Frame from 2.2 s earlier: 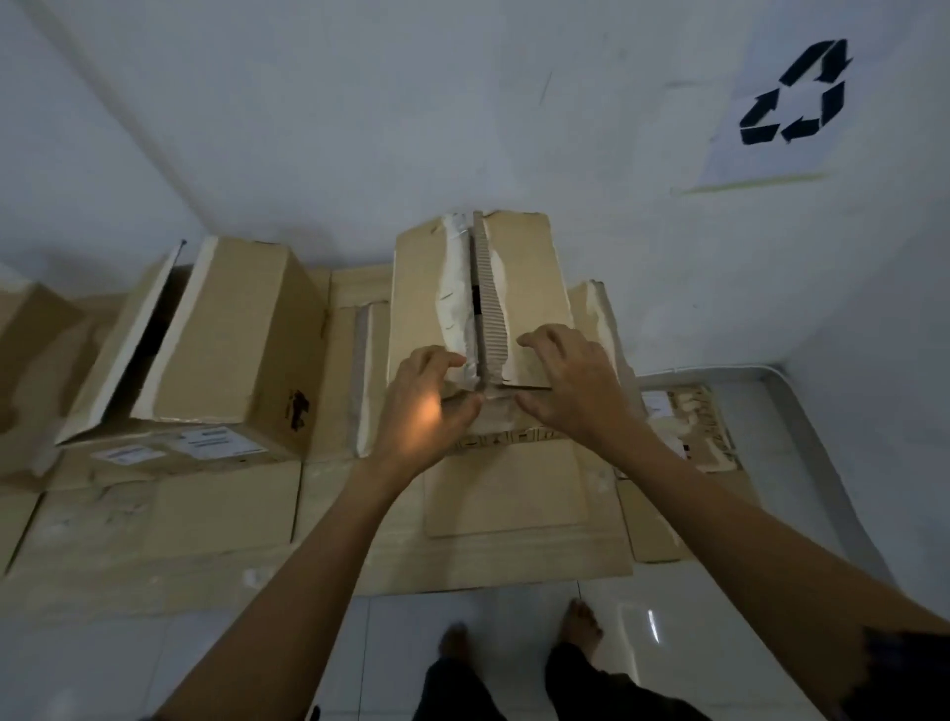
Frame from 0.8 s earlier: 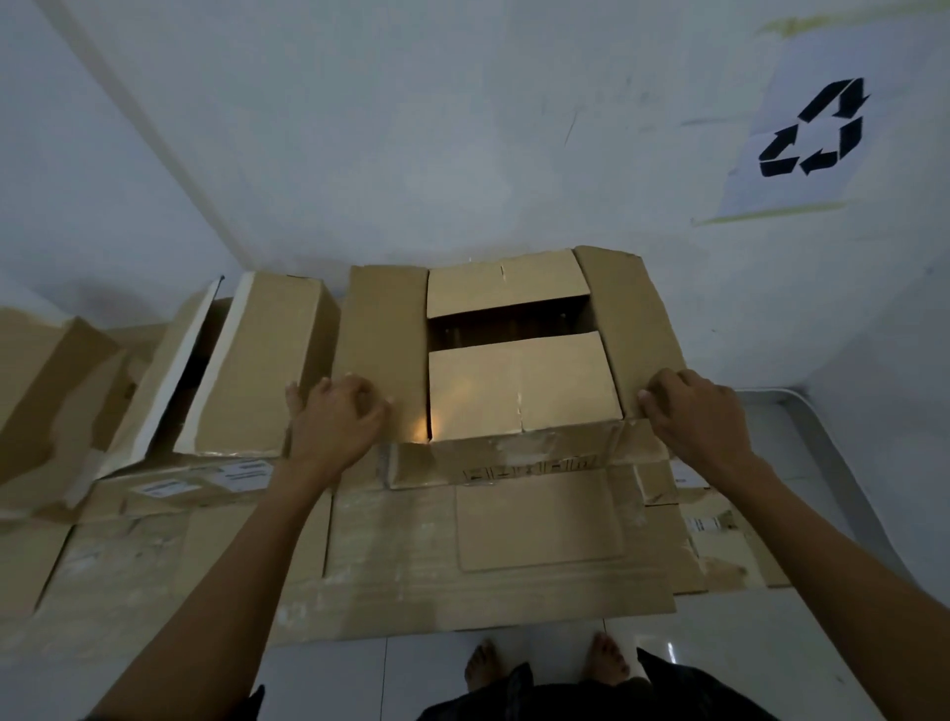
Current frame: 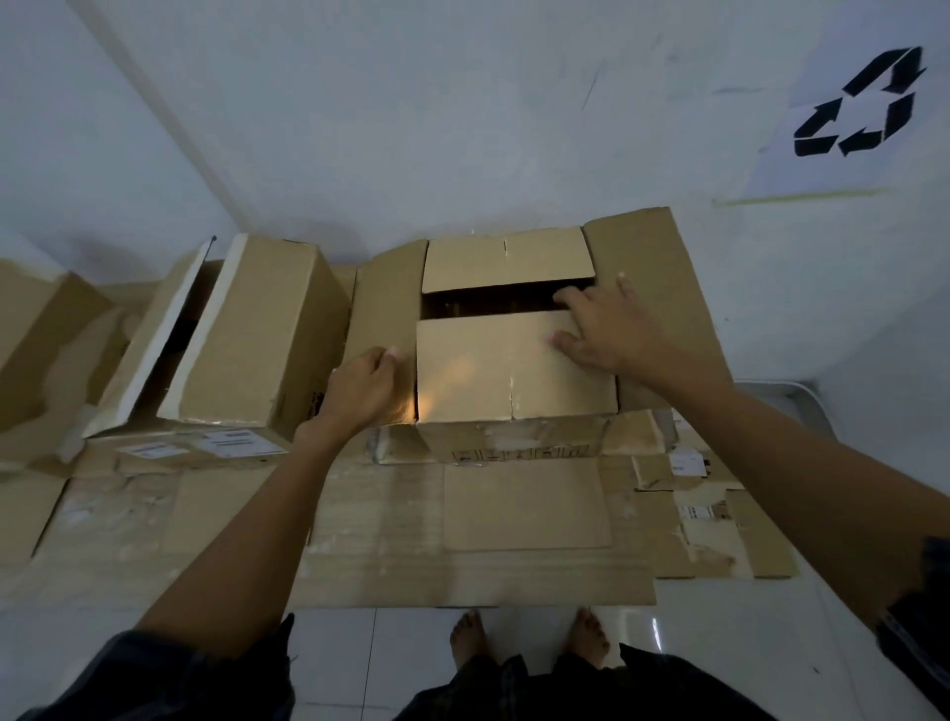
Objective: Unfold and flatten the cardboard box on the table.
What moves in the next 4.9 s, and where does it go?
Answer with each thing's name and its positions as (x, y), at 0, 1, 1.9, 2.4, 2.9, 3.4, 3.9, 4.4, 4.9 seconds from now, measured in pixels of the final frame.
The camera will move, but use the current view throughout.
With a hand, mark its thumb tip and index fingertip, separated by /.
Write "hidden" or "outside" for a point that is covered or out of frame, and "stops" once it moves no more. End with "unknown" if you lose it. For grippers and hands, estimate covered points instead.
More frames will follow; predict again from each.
brown cardboard box with torn tape and white labels: (512, 339) (524, 357) (528, 336) (535, 341) (574, 168) (580, 474) (551, 479) (541, 463) (544, 456)
left hand: (393, 344)/(397, 356) (516, 437)/(504, 424) (490, 433)/(481, 428) (457, 441)/(448, 477) (306, 301)/(310, 318) (363, 570)/(373, 565) (286, 605)/(289, 611) (500, 468)/(442, 442) (509, 463)/(454, 433)
right hand: (551, 329)/(560, 292) (546, 393)/(545, 390) (554, 215)/(563, 160) (562, 194)/(568, 185) outside (812, 416)/(787, 406) (768, 546)/(736, 494) (584, 471)/(572, 418) (559, 466)/(555, 419)

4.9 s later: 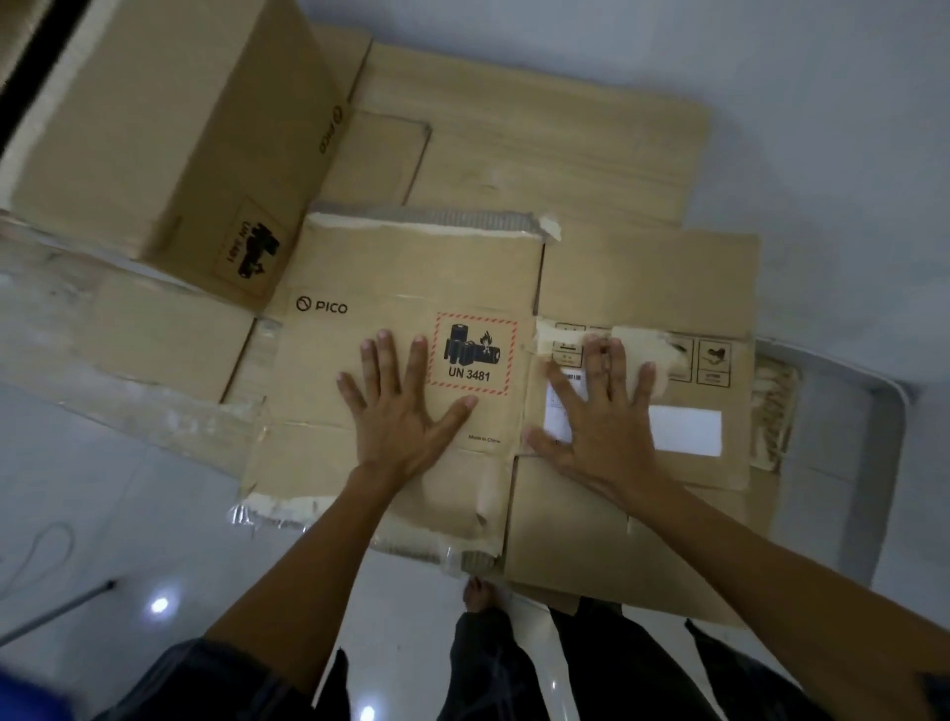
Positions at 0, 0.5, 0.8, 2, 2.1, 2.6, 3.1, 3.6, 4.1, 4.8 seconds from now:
brown cardboard box with torn tape and white labels: (517, 401) (515, 396) (505, 392) (776, 616) (843, 636) (897, 598) (785, 471) (710, 466) stops
left hand: (467, 396)/(415, 332) (441, 363)/(402, 305) (406, 362)/(378, 325) (758, 561)/(671, 442) (859, 571)/(802, 441) outside (855, 380)/(863, 336) (703, 445)/(704, 423) (661, 454)/(644, 442) (671, 459)/(655, 436)
right hand: (527, 423)/(553, 356) (470, 389)/(491, 323) (518, 365)/(547, 330) outside outside outside (760, 593)/(761, 588) (682, 531)/(679, 524) (698, 528)/(705, 517) (690, 526)/(690, 513)

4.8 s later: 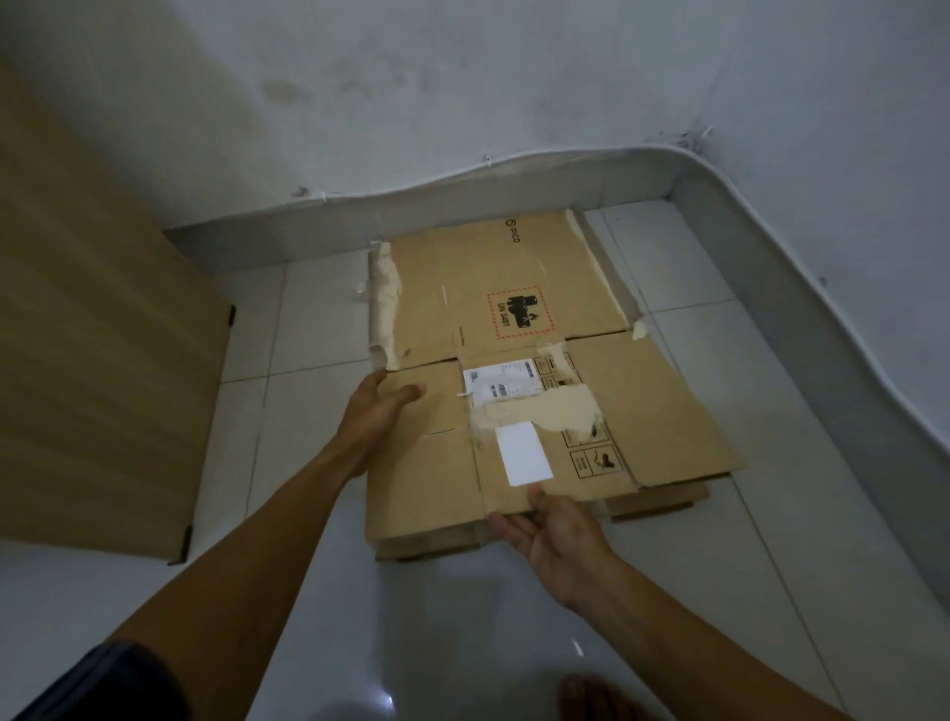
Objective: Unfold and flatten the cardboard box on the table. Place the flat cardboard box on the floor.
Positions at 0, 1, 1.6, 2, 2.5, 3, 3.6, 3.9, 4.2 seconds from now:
brown cardboard box with torn tape and white labels: (522, 372) (518, 362) (495, 333) (495, 333) (495, 333) (495, 333) hidden hidden hidden
left hand: (424, 383)/(397, 370) (501, 547)/(490, 445) outside unknown
right hand: (524, 492)/(522, 471) (546, 536)/(547, 467) outside unknown

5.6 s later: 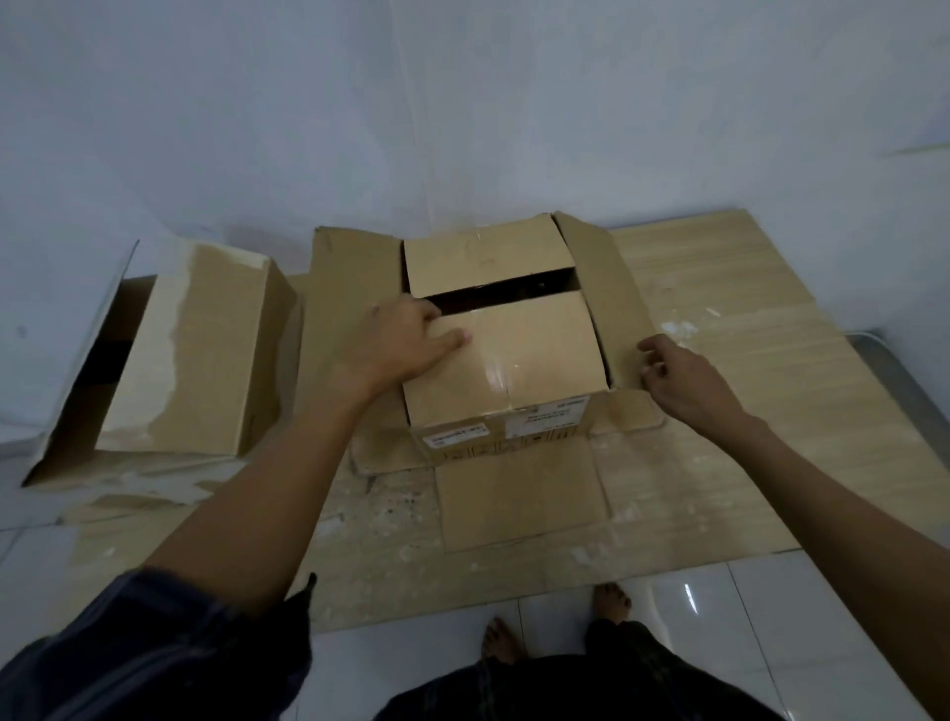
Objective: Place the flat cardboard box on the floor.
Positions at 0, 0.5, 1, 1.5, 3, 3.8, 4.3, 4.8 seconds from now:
brown cardboard box with white-edged flaps: (497, 334) (490, 353) (493, 345) (488, 324) (648, 403) (612, 460) (620, 462) (626, 461)
left hand: (469, 329)/(439, 311) (520, 520)/(499, 458) (528, 497)/(508, 445) (509, 400)/(501, 378) (558, 500)/(540, 479) (635, 483)/(562, 426) (582, 435)/(522, 402) (572, 437)/(521, 405)
right hand: (645, 366)/(642, 346) (645, 348)/(630, 331) (534, 324)/(534, 320) (518, 199)/(510, 156) outside (701, 477)/(680, 421) (637, 473)/(619, 419) (635, 468)/(619, 411)

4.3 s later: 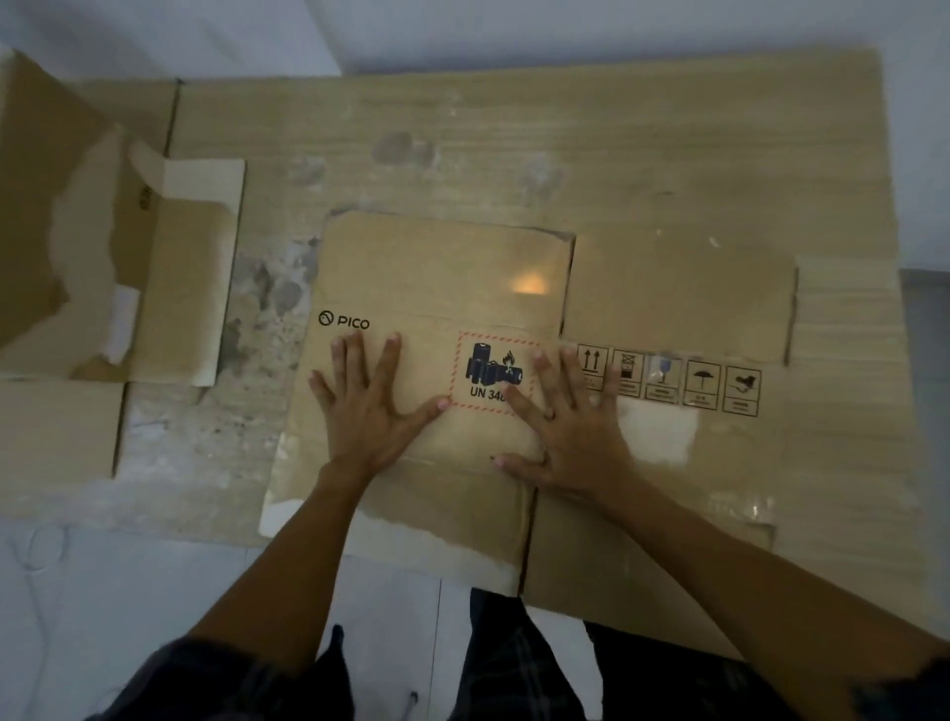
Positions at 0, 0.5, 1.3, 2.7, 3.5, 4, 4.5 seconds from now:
brown cardboard box with white-edged flaps: (534, 409) (528, 408) (535, 433) outside outside (859, 434) (856, 410)
left hand: (444, 398)/(391, 333) (437, 394)/(393, 335) (401, 383)/(293, 357) outside outside (840, 437)/(834, 412) (846, 441)/(829, 424)
right hand: (499, 458)/(513, 380) (501, 451)/(514, 371) (727, 481)/(819, 491) outside outside (853, 497)/(855, 488) (847, 463)/(847, 451)

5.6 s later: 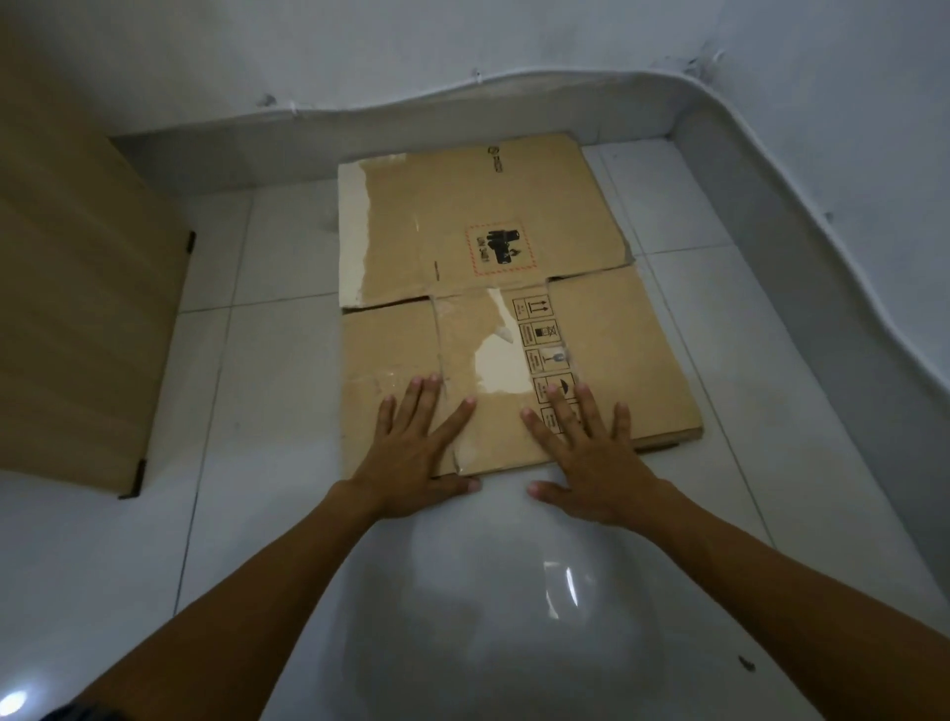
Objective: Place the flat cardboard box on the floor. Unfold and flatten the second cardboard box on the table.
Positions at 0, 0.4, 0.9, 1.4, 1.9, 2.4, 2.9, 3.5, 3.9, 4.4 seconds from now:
brown cardboard box with white-edged flaps: (502, 305) (500, 292) (466, 214) (466, 214) (466, 214) hidden hidden hidden hidden hidden
right hand: (526, 487)/(530, 403) (515, 508)/(524, 400) unknown

